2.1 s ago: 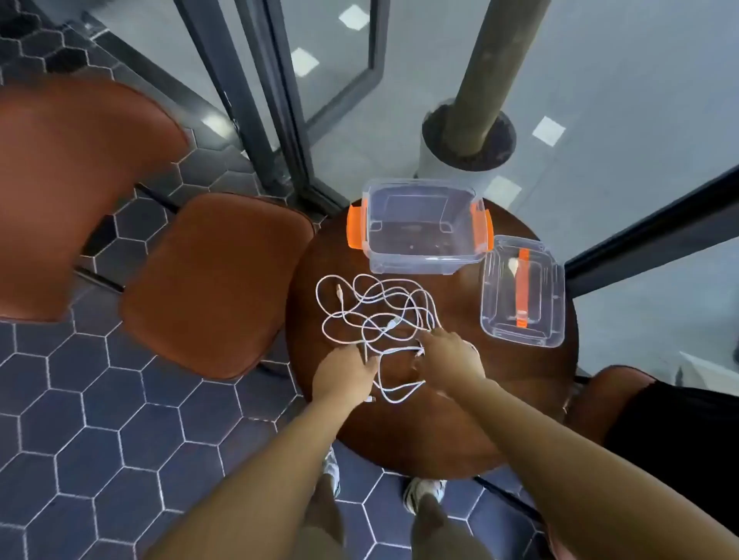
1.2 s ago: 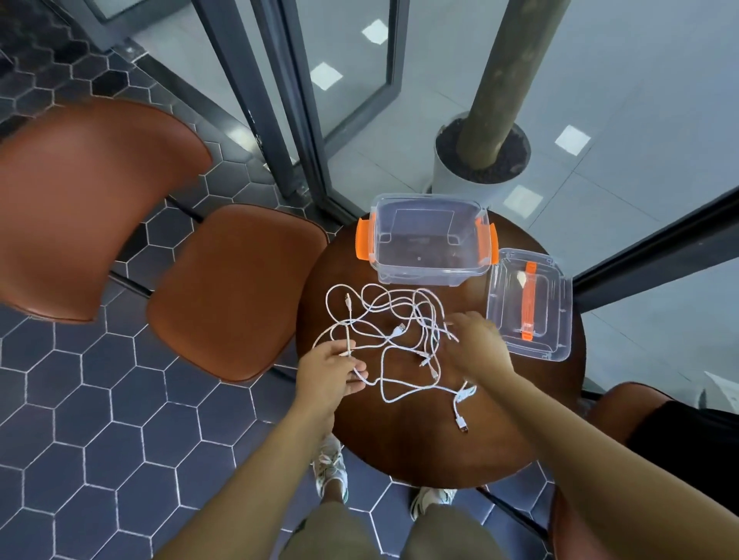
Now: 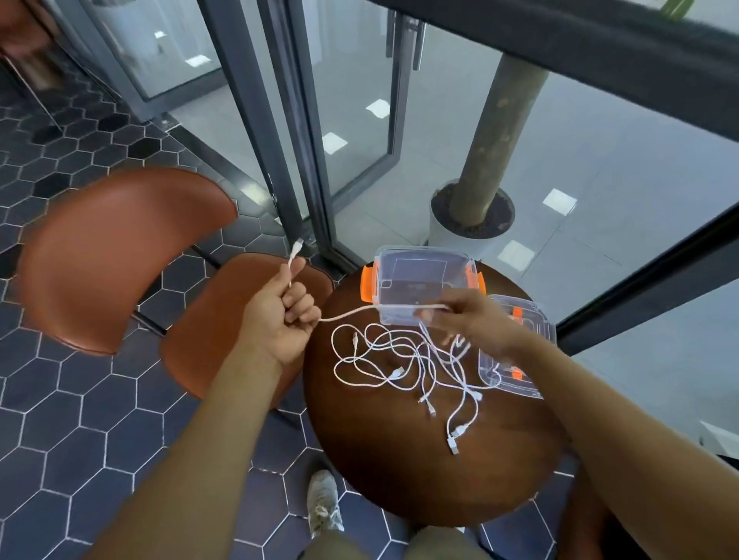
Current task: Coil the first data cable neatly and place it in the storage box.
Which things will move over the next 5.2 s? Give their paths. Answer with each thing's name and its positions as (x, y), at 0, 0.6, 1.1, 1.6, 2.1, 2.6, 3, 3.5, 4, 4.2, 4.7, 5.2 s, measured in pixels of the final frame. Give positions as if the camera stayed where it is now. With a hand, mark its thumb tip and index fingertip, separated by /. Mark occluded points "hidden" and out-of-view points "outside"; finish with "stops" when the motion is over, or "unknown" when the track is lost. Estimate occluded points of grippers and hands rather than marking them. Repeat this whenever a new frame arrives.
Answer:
white data cable: (393, 306) (366, 353) (365, 340) (368, 339) (367, 345) (364, 325) (356, 331) (358, 322) (370, 336) (363, 332) (348, 309) (350, 316)
left hand: (290, 269)/(307, 266) (334, 292)/(365, 296) (366, 329)/(388, 332) (334, 302)/(358, 306) (360, 319)/(376, 339) (361, 321)/(380, 335) (338, 299)/(354, 299) (329, 285)/(364, 278) (382, 323)/(403, 335) (370, 314)/(393, 322) (317, 271)/(348, 269) (325, 278)/(346, 279)
right hand: (424, 309)/(419, 314) (391, 345)/(398, 365) (370, 298)/(367, 304) (380, 351)/(376, 348) (384, 332)/(399, 339) (379, 320)/(364, 317) (368, 331)/(370, 337) (391, 335)/(410, 347) (387, 277)/(394, 297) (383, 279)/(382, 294) (391, 348)/(385, 355) (400, 352)/(396, 357)

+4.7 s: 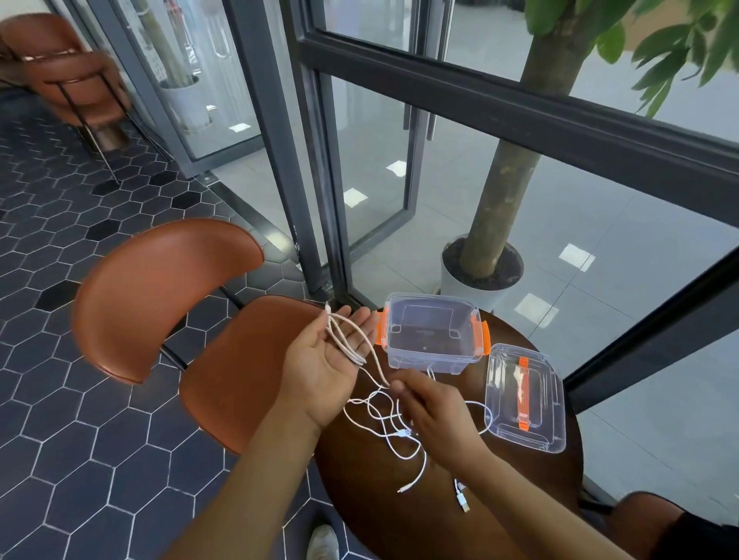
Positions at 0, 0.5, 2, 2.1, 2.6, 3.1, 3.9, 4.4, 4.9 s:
white data cable: (356, 344) (357, 351) (381, 345) (385, 340) (397, 344) (391, 332) (429, 366) (414, 370) (421, 361)
left hand: (331, 310)/(357, 309) (337, 316)/(355, 317) (371, 323)/(380, 339) (374, 325)/(381, 342) (390, 339)/(395, 350) (380, 336)/(397, 341) (418, 361)/(432, 371) (404, 364)/(416, 373) (406, 361)/(417, 370)
right hand: (392, 382)/(387, 389) (402, 389)/(398, 394) (420, 354)/(408, 374) (420, 354)/(409, 374) (418, 355)/(427, 361) (450, 352)/(450, 354) (435, 382)/(419, 362) (430, 366)/(434, 350) (455, 354)/(450, 354)

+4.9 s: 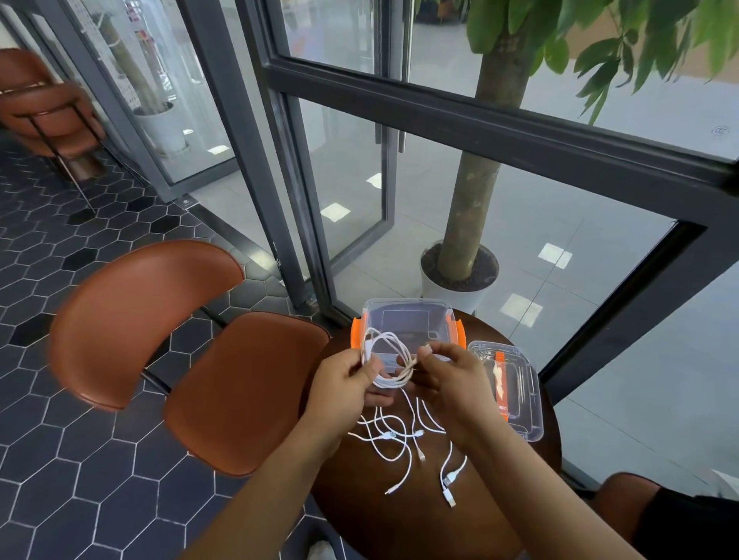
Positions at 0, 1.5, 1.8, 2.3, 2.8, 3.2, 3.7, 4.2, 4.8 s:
white data cable: (389, 358) (395, 381) (396, 373) (394, 367) (399, 376) (407, 373) (419, 378) (411, 346) (398, 326)
left hand: (375, 359)/(386, 367) (376, 378)/(372, 386) (387, 364)/(389, 341) (387, 354)/(394, 343) (390, 362)/(397, 359) (389, 369)/(390, 362) (404, 372)/(398, 359) (395, 342)/(400, 334) (387, 319)/(386, 317)
right hand: (421, 349)/(417, 349) (407, 375)/(408, 366) (406, 371)/(407, 352) (404, 355)/(398, 351) (405, 359)/(400, 362) (417, 360)/(412, 361) (432, 378)/(431, 368) (423, 350)/(421, 339) (407, 333)/(406, 323)

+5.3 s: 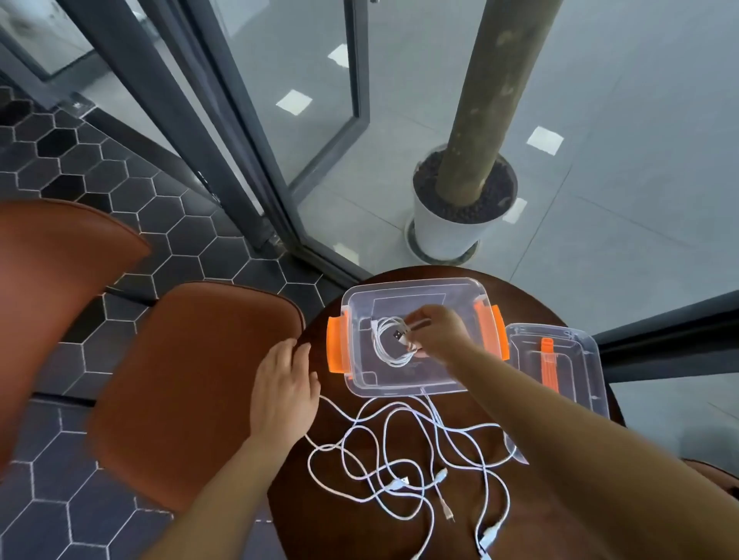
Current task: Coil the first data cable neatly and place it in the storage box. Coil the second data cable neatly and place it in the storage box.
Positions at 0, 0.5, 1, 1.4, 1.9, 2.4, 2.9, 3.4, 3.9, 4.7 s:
white data cable: (393, 342) (377, 344) (374, 346) (380, 351) stops
white data cable: (433, 436) (433, 436) (433, 436) (433, 436) (433, 436) (433, 436) (428, 421) (435, 429) (424, 476) (419, 504)
left hand: (309, 378)/(299, 351) (337, 369)/(315, 333) (338, 369)/(315, 335) (337, 369)/(314, 335) (334, 386)/(315, 350) (380, 443)/(368, 427) (392, 443)/(393, 445) (365, 440)/(377, 454) (401, 494)/(393, 463) (360, 446)/(391, 470)
right hand: (409, 342)/(404, 328) (394, 339)/(390, 333) (388, 340)/(389, 336) (393, 331)/(393, 325) (402, 331)/(397, 327) (457, 453)/(449, 451) (464, 461)/(467, 422) (489, 448)/(476, 436) (441, 527)/(411, 487) (451, 523)/(479, 556)

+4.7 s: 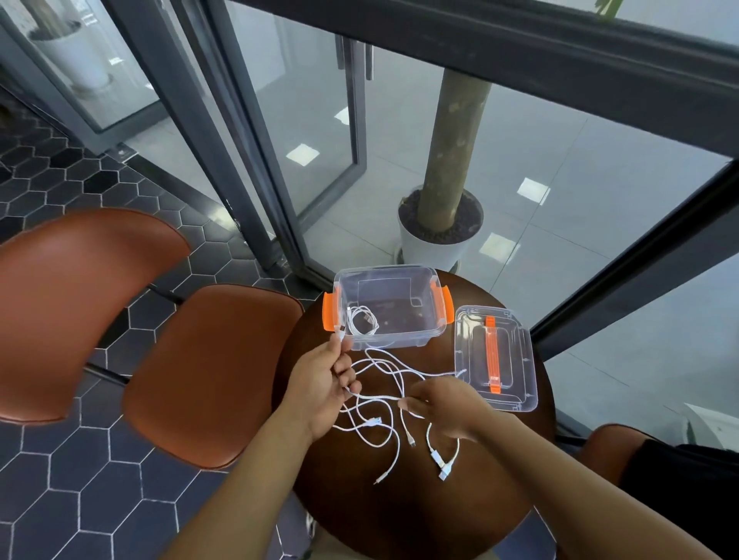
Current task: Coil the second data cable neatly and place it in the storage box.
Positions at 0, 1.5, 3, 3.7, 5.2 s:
white data cable: (379, 395) (385, 374) (379, 357) (389, 359) (396, 359)
left hand: (339, 337)/(356, 349) (372, 335)/(396, 338) (383, 320)/(405, 342) (370, 316)/(396, 313) (405, 330)/(425, 336)
right hand: (398, 400)/(414, 418) (390, 357)/(378, 349) (402, 303)/(408, 326) (403, 324)/(395, 322) (399, 312)/(397, 316)

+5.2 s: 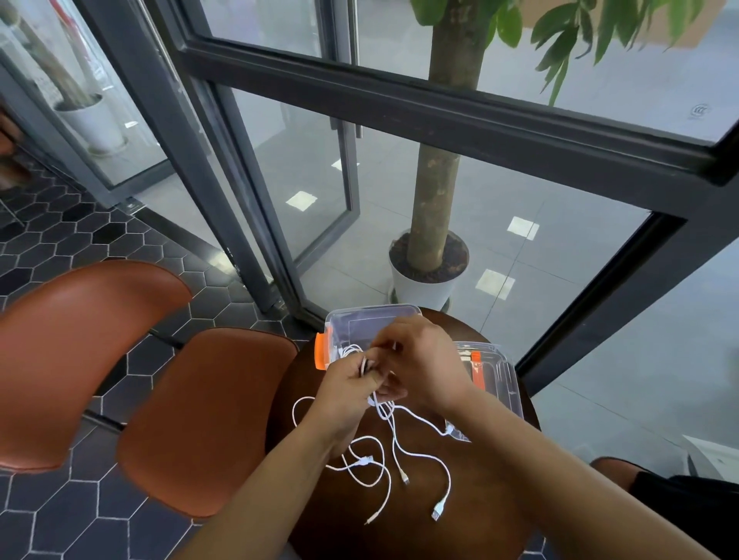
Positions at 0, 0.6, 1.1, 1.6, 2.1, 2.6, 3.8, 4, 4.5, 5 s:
white data cable: (376, 393) (366, 381) (361, 381) (360, 371) (364, 387) (364, 386) (372, 365) (374, 370) (372, 372) (376, 356)
left hand: (384, 365)/(402, 370) (350, 340)/(367, 343) (347, 339)/(365, 338) (330, 331)/(365, 329) (346, 344)/(385, 349) (364, 354)/(390, 368) (310, 306)/(385, 329) (319, 310)/(407, 346) (345, 312)/(410, 349) (363, 319)/(389, 321)
right hand: (377, 349)/(375, 352) (383, 362)/(386, 361) (373, 404)/(382, 391) (402, 406)/(397, 420) (395, 397)/(397, 398) (381, 351)/(380, 358) (406, 398)/(405, 411) (415, 378)/(414, 388) (383, 339)/(390, 352) (390, 386)/(389, 387)

